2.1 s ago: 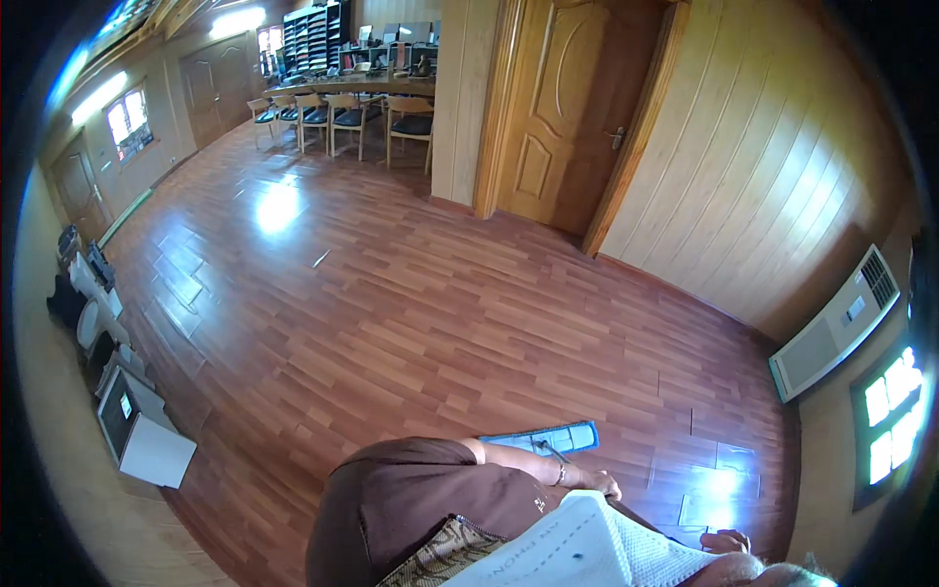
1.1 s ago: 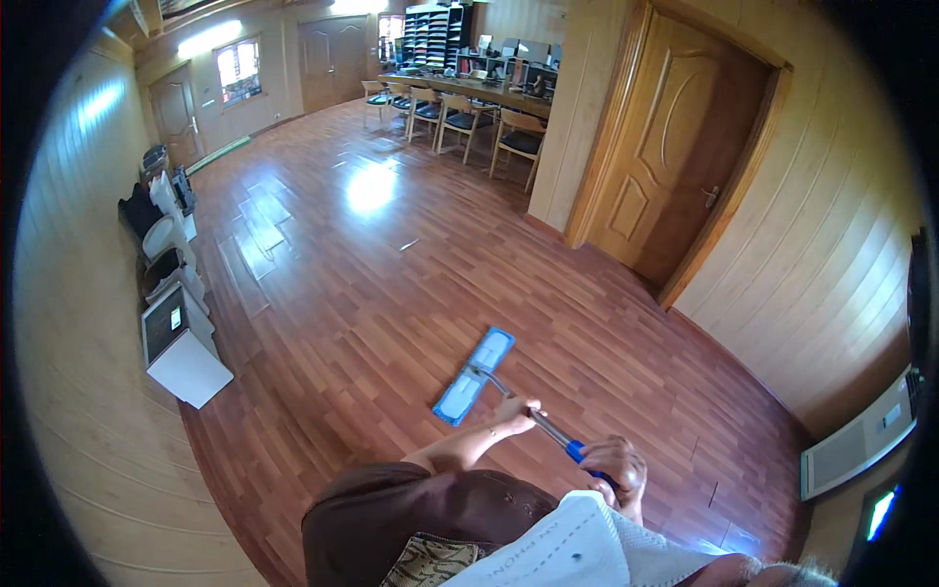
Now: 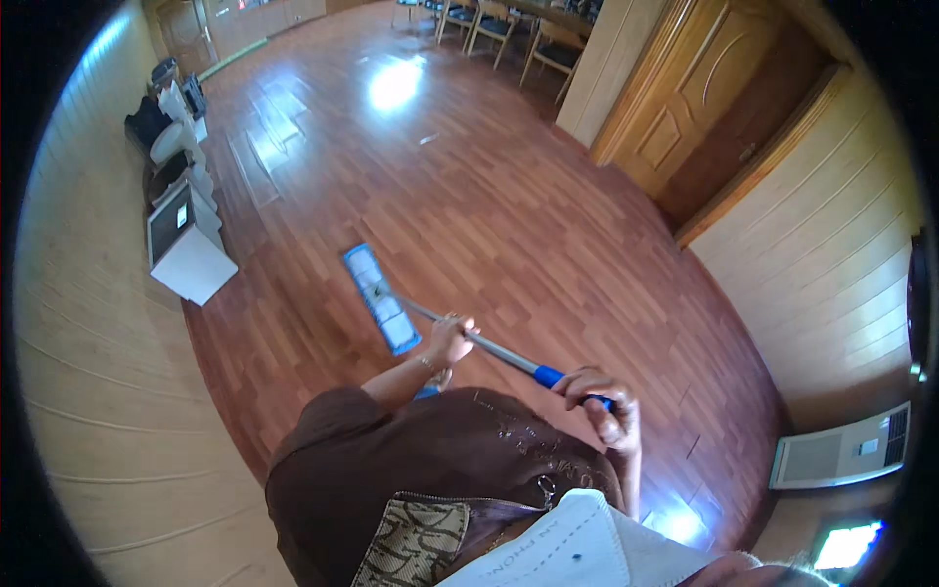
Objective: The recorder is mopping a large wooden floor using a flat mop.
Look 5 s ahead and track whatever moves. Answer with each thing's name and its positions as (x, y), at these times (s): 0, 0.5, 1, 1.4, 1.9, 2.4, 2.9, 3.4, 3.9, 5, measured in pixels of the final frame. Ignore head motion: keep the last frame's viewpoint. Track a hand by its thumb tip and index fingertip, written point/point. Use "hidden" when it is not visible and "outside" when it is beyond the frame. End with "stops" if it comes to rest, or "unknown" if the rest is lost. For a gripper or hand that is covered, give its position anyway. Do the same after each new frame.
blue flat mop with metal handle: (384, 298) (495, 331) (415, 333) (277, 312) (223, 321) (305, 278) (449, 257) (442, 207) (385, 152) (358, 166)
left hand: (478, 331)/(465, 335) (568, 417)/(554, 411) (520, 428)/(507, 422) (395, 370)/(382, 374) (309, 360)/(300, 365) (397, 341)/(379, 342) (507, 377)/(495, 368) (502, 323)/(490, 314) (432, 230)/(420, 224) (411, 239)/(395, 241)
right hand: (588, 409)/(577, 400) (651, 558)/(655, 536) outside/(593, 581) (416, 510)/(414, 483) (310, 416)/(313, 416) (419, 419)/(436, 413) (478, 517)/(527, 488) (453, 330)/(489, 315) (401, 221)/(406, 211) (394, 185)/(402, 173)

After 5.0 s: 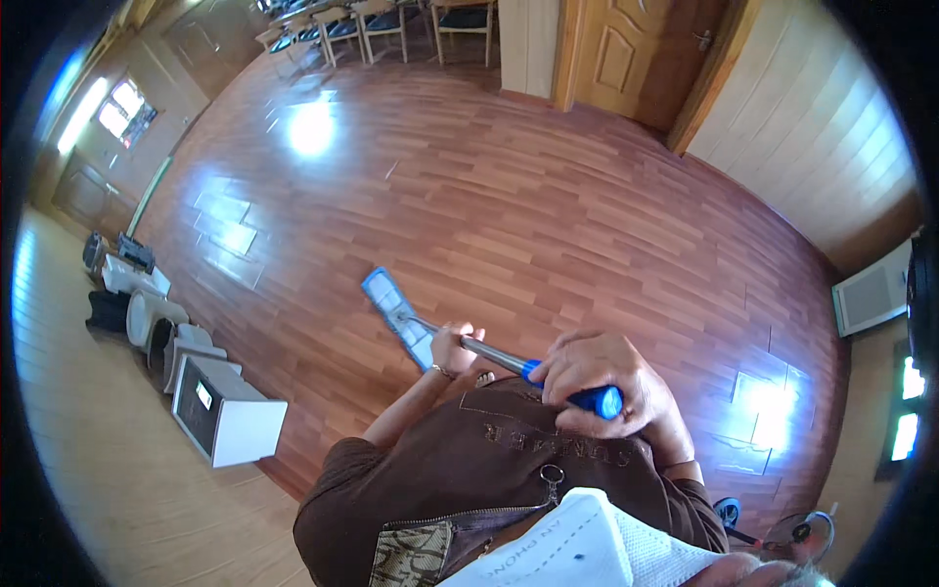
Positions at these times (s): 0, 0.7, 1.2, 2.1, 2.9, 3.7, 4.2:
blue flat mop with metal handle: (403, 318) (656, 342) (695, 344) (758, 365) (770, 331) (742, 212) (654, 208)
left hand: (481, 333)/(467, 343) (568, 334)/(562, 309) (497, 465)/(484, 420) (702, 313)/(704, 307) (749, 242)/(746, 232) (729, 225)/(728, 208) (775, 360)/(791, 291)
right hand: (558, 420)/(560, 403) (568, 363)/(574, 336) (553, 372)/(560, 363) (689, 356)/(694, 360) (699, 326)/(701, 331) (663, 251)/(672, 252) (570, 321)/(570, 310)

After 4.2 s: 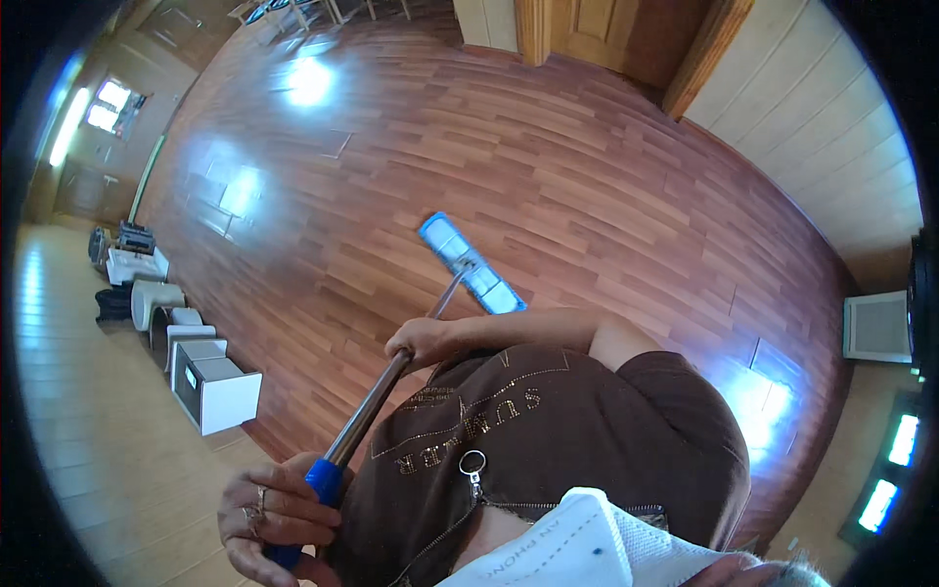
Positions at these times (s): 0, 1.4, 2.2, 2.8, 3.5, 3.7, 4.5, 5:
blue flat mop with metal handle: (471, 266) (726, 228) (628, 174) (558, 115) (520, 89) (475, 79) (332, 139) (342, 152)
left hand: (339, 582)/(314, 567) (635, 312)/(640, 294) (558, 231)/(548, 205) (615, 267)/(618, 251) (600, 185)/(595, 179) (562, 150)/(554, 148) (411, 162)/(399, 168) (419, 184)/(407, 193)
right hand: (401, 370)/(405, 357) (646, 250)/(659, 257) (599, 232)/(610, 234) (567, 241)/(620, 211) (597, 169)/(610, 157) (573, 154)/(580, 137) (432, 135)/(424, 120) (448, 163)/(438, 151)

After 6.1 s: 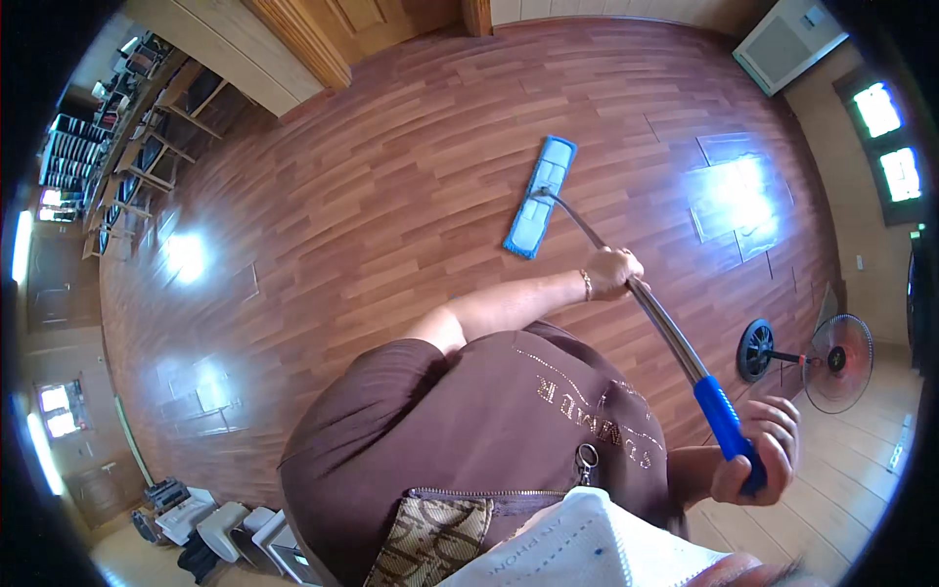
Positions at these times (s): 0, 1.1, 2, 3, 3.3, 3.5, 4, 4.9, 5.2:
blue flat mop with metal handle: (541, 197) (273, 378) (277, 446) (524, 399) (551, 426) (506, 447) (365, 494) (310, 521) (330, 531)
left hand: (637, 287)/(625, 284) (393, 339)/(388, 349) (358, 400)/(355, 414) (605, 439)/(596, 432) (630, 471)/(627, 462) (612, 486)/(607, 475) (502, 453)/(488, 455) (372, 470)/(367, 482) (398, 478)/(392, 490)
right hand: (742, 463)/(766, 438) (422, 451)/(434, 444) (387, 481)/(391, 477) outside outside outside outside outside outside

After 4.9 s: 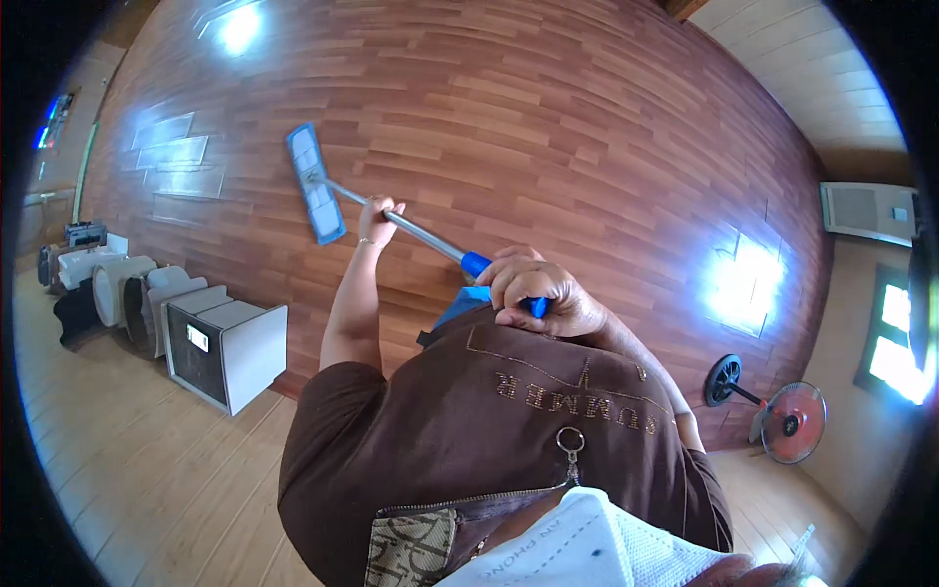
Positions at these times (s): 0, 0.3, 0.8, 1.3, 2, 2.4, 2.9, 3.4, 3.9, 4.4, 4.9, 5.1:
blue flat mop with metal handle: (317, 182) (344, 204) (524, 219) (643, 280) (548, 372) (407, 430) (389, 510) (432, 513) (545, 488) (615, 446) (619, 401) (646, 386)
left hand: (404, 206)/(388, 215) (431, 229)/(415, 238) (570, 278)/(554, 278) (656, 360)/(651, 354) (623, 388)/(612, 385) (501, 353)/(489, 364) (440, 420)/(441, 430) (466, 424)/(465, 432) (553, 404)/(543, 420) (548, 540)/(541, 525) outside outside
right hand: (501, 324)/(518, 314) (561, 348)/(580, 343) (690, 453)/(703, 451) (722, 536)/(727, 530) outside/(712, 567) (612, 571)/(617, 554) outside/(564, 582) (594, 578)/(594, 575) outside (563, 527)/(565, 516) (506, 428)/(504, 421) (519, 403)/(513, 396)

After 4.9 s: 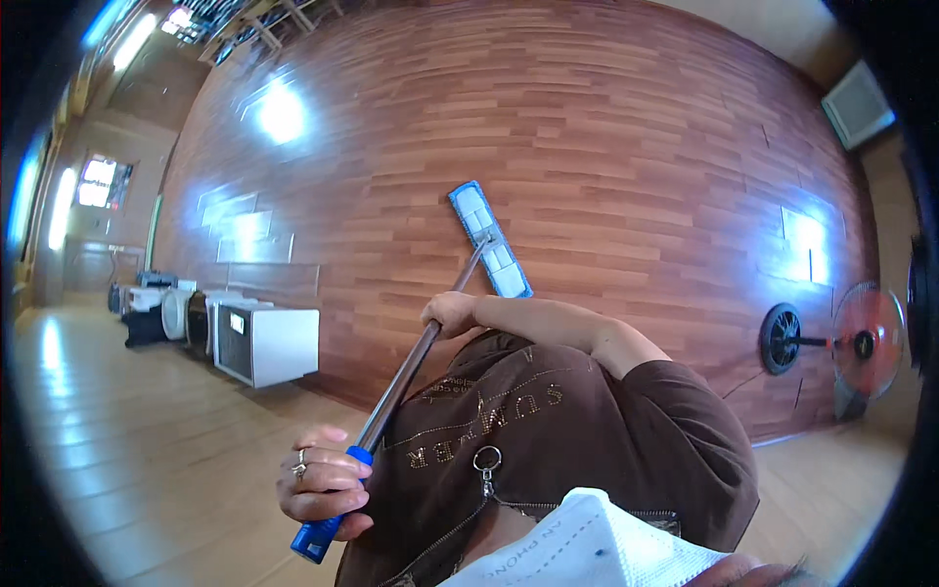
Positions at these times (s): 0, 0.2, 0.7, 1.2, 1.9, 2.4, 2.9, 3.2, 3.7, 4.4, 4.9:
blue flat mop with metal handle: (489, 241) (521, 224) (646, 275) (660, 403) (716, 354) (640, 224) (517, 251) (549, 200) (655, 139) (716, 223) (741, 170)
left hand: (378, 521)/(362, 503) (330, 471)/(323, 450) (385, 343)/(392, 326) (489, 337)/(495, 331) (577, 328)/(580, 321) (453, 350)/(445, 347) (396, 547)/(370, 513) (421, 469)/(404, 438) (546, 235)/(553, 205) (603, 153)/(614, 141) (661, 92)/(665, 80)
right hand: (439, 338)/(438, 331) (448, 309)/(443, 303) (548, 282)/(556, 284) (595, 356)/(601, 360) (651, 323)/(654, 317) (554, 265)/(558, 263) (454, 342)/(458, 337) (472, 295)/(476, 290) (592, 192)/(597, 187) (660, 237)/(668, 246) (687, 199)/(689, 204)

